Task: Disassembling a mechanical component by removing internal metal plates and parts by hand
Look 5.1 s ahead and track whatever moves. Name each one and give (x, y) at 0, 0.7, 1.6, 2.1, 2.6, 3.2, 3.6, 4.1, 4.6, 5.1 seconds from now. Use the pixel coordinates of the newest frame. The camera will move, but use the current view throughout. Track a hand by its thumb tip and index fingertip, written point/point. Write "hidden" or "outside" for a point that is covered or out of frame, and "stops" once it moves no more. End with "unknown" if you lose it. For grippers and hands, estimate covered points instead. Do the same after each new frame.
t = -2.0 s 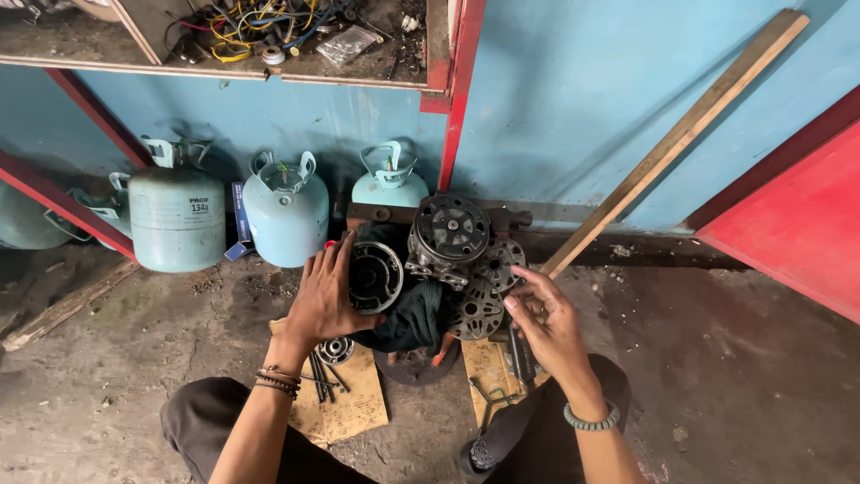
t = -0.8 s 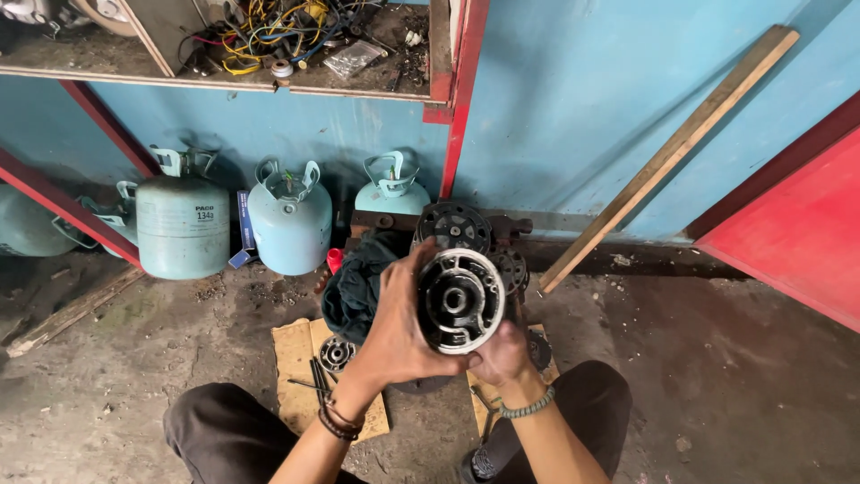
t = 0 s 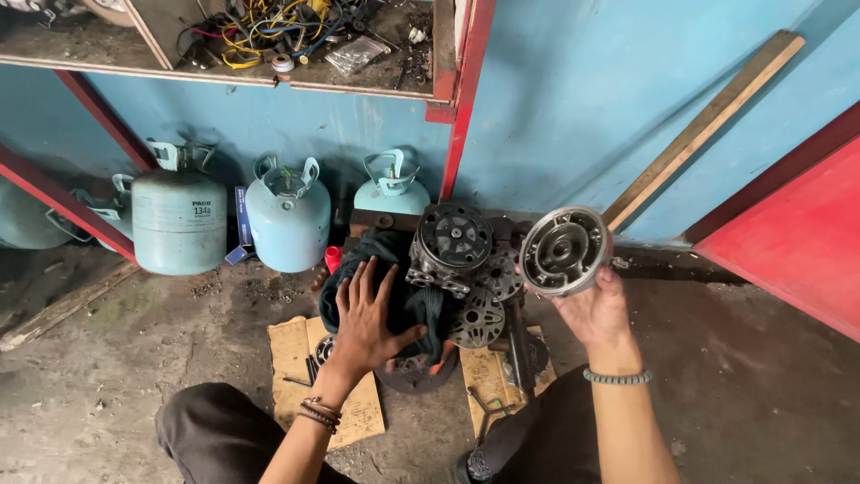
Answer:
round metal compressor end cover: (564, 251) (523, 230) (518, 215) (508, 218) (474, 225) (455, 224) (449, 227) (456, 229) (464, 224) (475, 208)
right hand: (603, 258)/(559, 222) (570, 229)/(517, 218) (540, 212)/(521, 199) (513, 221)/(515, 191) (452, 233)/(479, 185) (421, 235)/(474, 193) (412, 240)/(468, 195) (438, 277)/(478, 190) (451, 258)/(470, 189) (462, 242)/(475, 178)

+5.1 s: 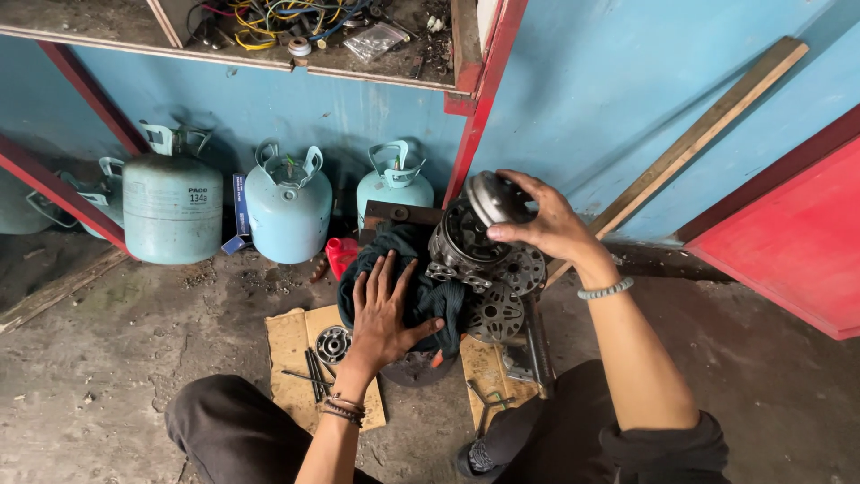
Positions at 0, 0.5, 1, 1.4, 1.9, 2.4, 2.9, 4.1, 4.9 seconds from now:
round metal compressor end cover: (496, 203) (497, 206) (477, 221) (476, 225) (473, 227) (468, 225) (464, 224) (464, 238) (476, 225)
left hand: (448, 323)/(415, 259) (448, 323)/(415, 260) (449, 324)/(415, 259) (449, 325)/(416, 259) (448, 324)/(415, 259) (446, 324)/(414, 258) (479, 286)/(433, 205) (478, 278)/(439, 215) (474, 275)/(438, 216)
right hand: (484, 236)/(495, 172) (481, 235)/(497, 174) (460, 261)/(484, 186) (457, 263)/(486, 190) (454, 266)/(489, 190) (449, 245)/(468, 188) (445, 244)/(466, 189) (431, 175)/(441, 161) (477, 158)/(479, 151)

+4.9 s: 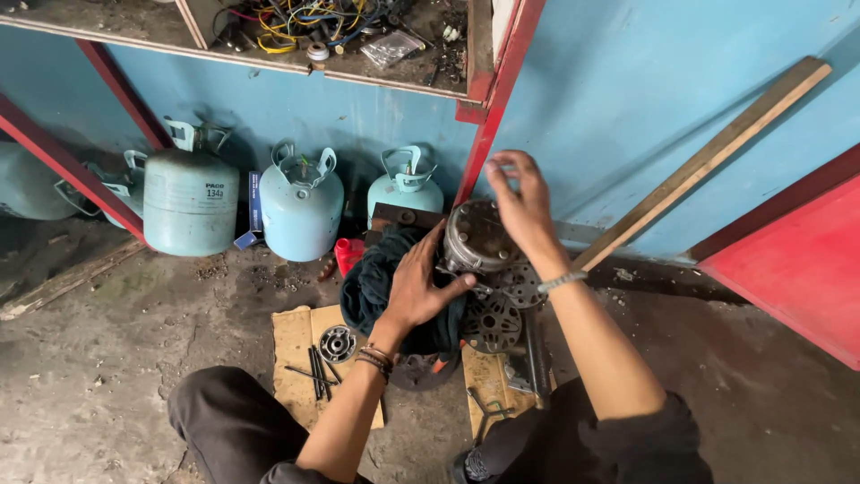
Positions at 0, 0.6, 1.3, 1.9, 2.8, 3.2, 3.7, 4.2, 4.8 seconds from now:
round perforated steel valve plate: (521, 284) (521, 284) (529, 270) (539, 283) (530, 300) (549, 310) (391, 344) (342, 297) (372, 265)
thin slotted metal plate: (492, 324) (492, 324) (492, 324) (492, 324) (508, 317) hidden hidden hidden hidden
left hand: (478, 281)/(445, 220) (460, 250)/(428, 217) (488, 354)/(490, 336) (488, 351)/(499, 330) (512, 332)/(522, 328) (507, 352)/(498, 322) (375, 359)/(378, 342) (333, 306)/(333, 291) (364, 270)/(357, 262)
right hand: (487, 164)/(490, 156) (527, 279)/(544, 262) (503, 279)/(540, 268) (528, 281)/(541, 274) (535, 300)/(541, 293) (560, 319)/(559, 308) (403, 356)/(402, 338) (389, 337)/(386, 322) (419, 366)/(413, 353)

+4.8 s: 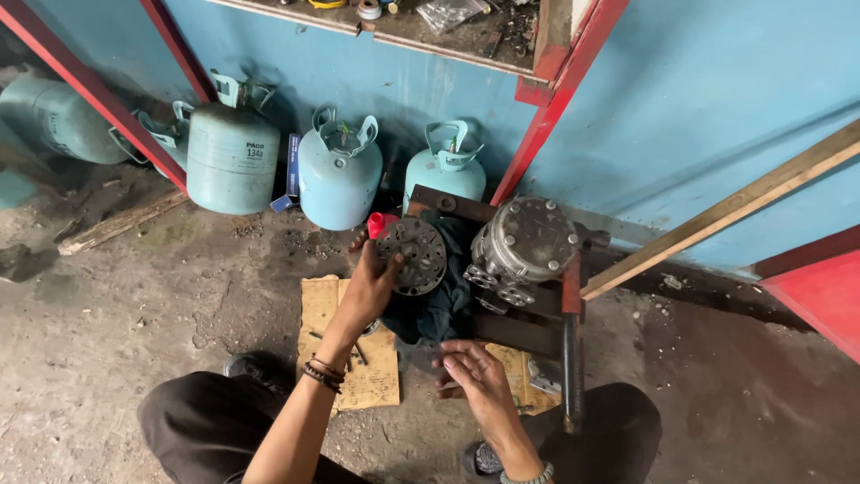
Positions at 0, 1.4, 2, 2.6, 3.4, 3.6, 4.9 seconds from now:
round perforated steel valve plate: (408, 255) (422, 192) (424, 258) (424, 262) (450, 267) stops
left hand: (399, 258)/(393, 248) (408, 191)/(414, 189) (416, 257)/(406, 235) (411, 262)/(397, 228) (464, 252)/(445, 255) (526, 216)/(497, 220) (542, 212)/(506, 211)
right hand: (446, 363)/(441, 348) (444, 407)/(436, 400) (444, 413)/(436, 407) (471, 405)/(465, 392) (548, 346)/(535, 321) (586, 260)/(570, 266) (566, 229)/(524, 249)

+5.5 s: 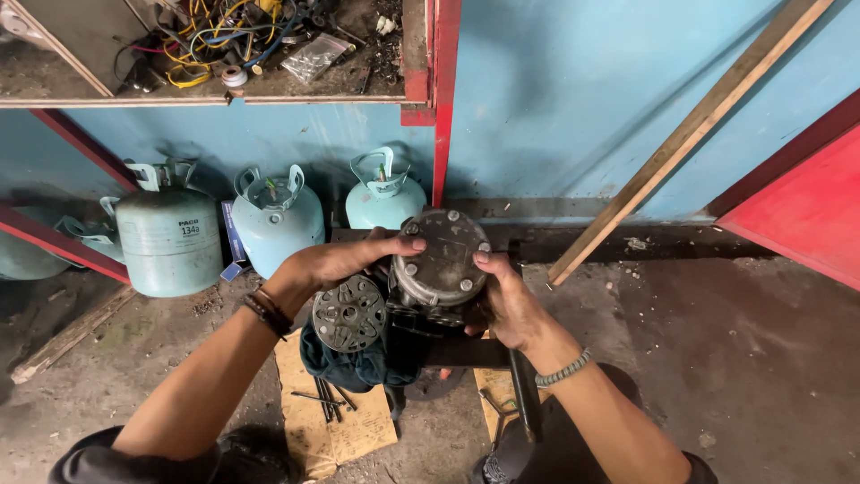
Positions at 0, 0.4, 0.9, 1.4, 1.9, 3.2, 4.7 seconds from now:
round metal compressor end cover: (442, 255) (459, 263) (458, 319) (446, 319) (447, 309) hidden hidden
metal compressor body with shaft: (437, 286) (459, 223) (459, 258) (452, 260) (454, 254) (447, 259) (448, 276)
left hand: (428, 237)/(412, 239) (436, 293)/(412, 208) (434, 335)/(412, 245) (419, 303)/(413, 272) (404, 279)/(421, 268) (404, 288)/(403, 272) (423, 299)/(418, 231)
right hand: (477, 247)/(451, 268) (473, 289)/(479, 185) (481, 343)/(486, 233) (486, 311)/(473, 280) (469, 303)/(463, 274) (489, 296)/(468, 260) (496, 263)/(478, 231)

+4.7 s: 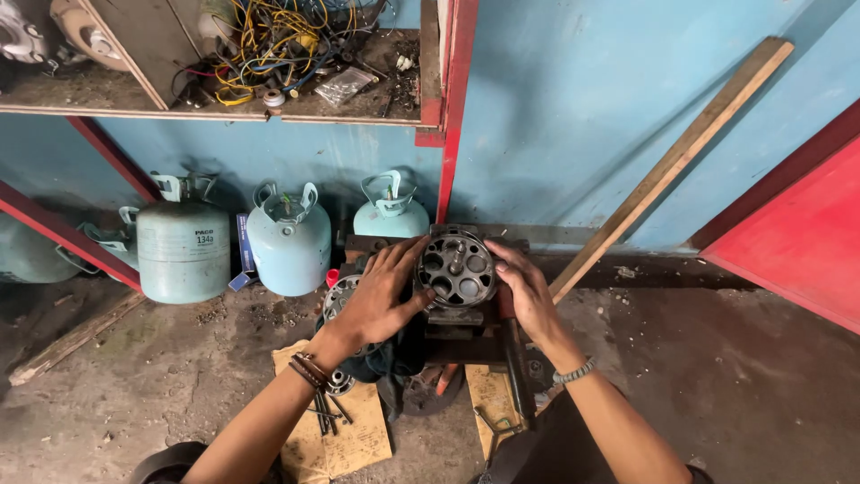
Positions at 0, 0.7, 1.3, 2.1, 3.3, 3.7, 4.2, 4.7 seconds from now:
metal compressor body with shaft: (456, 278) (454, 275) (454, 278) (449, 268) (434, 277) stops
left hand: (433, 297)/(429, 238) (441, 294)/(431, 233) (430, 293)/(427, 239) (415, 268)/(424, 228) (401, 277)/(409, 237) stops
right hand: (498, 269)/(482, 241) (482, 276)/(479, 245) (486, 280)/(484, 248) (478, 276)/(479, 244) (466, 279)/(468, 245) (467, 283)/(468, 251) (465, 282)/(467, 250) (472, 279)/(473, 250)

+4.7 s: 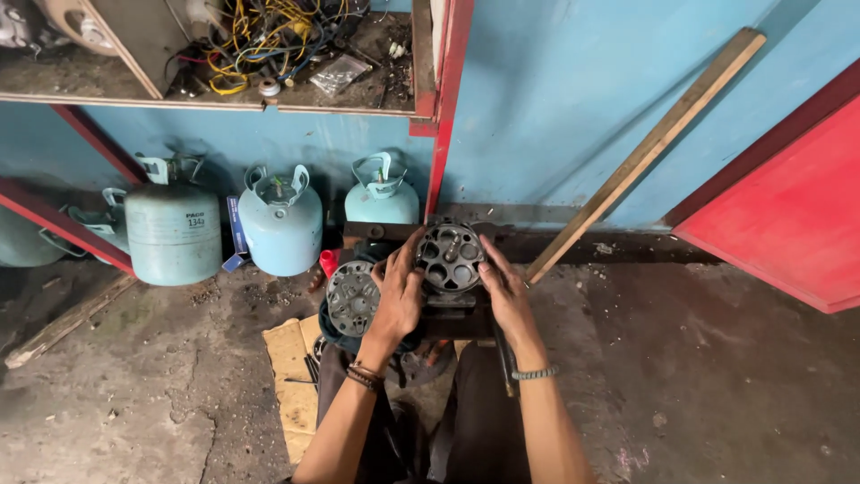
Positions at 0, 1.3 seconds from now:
left hand: (416, 264)/(422, 228) (419, 261)/(409, 271)
right hand: (481, 264)/(479, 236) (480, 263)/(488, 254)

